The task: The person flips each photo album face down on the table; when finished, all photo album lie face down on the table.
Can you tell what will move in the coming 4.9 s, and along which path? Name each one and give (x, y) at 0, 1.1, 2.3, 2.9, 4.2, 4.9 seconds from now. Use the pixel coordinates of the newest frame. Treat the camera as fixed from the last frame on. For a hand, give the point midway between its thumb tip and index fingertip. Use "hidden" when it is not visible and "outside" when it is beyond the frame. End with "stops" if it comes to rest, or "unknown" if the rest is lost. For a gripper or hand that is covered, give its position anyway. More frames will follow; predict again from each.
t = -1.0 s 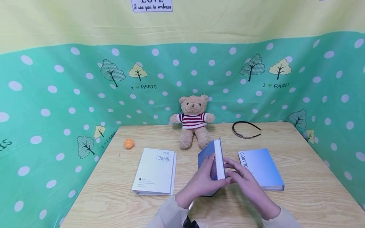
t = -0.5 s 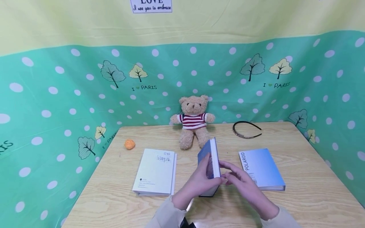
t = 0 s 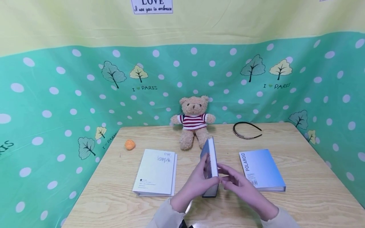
left hand: (212, 165) (206, 164) (200, 166) (197, 166) (197, 169) (199, 171)
right hand: (218, 173) (218, 180) (218, 182) (218, 181) (221, 180) (223, 180)

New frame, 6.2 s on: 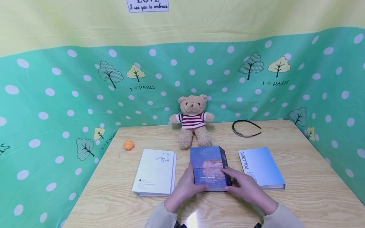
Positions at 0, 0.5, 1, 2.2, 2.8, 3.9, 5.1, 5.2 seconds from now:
left hand: (199, 174) (197, 176) (192, 176) (182, 172) (175, 171) (164, 170) (152, 172) (152, 173)
right hand: (221, 180) (221, 180) (221, 179) (210, 171) (204, 173) (195, 177) (187, 179) (186, 180)

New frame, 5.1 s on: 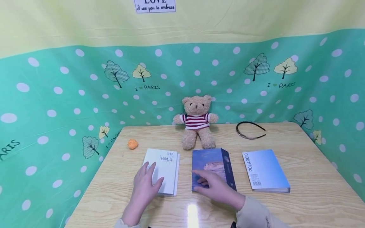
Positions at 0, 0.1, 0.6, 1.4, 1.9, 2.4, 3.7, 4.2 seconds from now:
left hand: (156, 172) (156, 173) (159, 175) (161, 181) stops
right hand: (190, 180) (189, 180) (186, 180) (177, 183) (173, 185) (171, 185) (175, 179) (177, 179)

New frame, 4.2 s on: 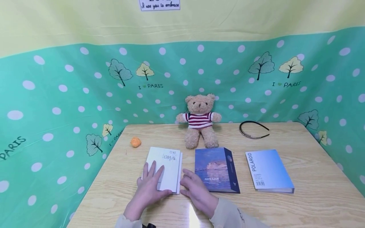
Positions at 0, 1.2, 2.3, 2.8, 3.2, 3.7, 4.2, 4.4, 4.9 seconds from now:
right hand: (180, 178) (181, 178) (179, 175) (178, 175) (175, 175) (178, 172) (179, 170) (176, 170) (172, 174)

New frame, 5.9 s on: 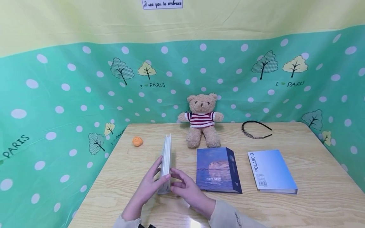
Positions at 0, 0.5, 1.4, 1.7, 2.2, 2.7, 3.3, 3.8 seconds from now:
left hand: (162, 166) (162, 166) (155, 166) (152, 166) (148, 167) (147, 168) (150, 169) unknown

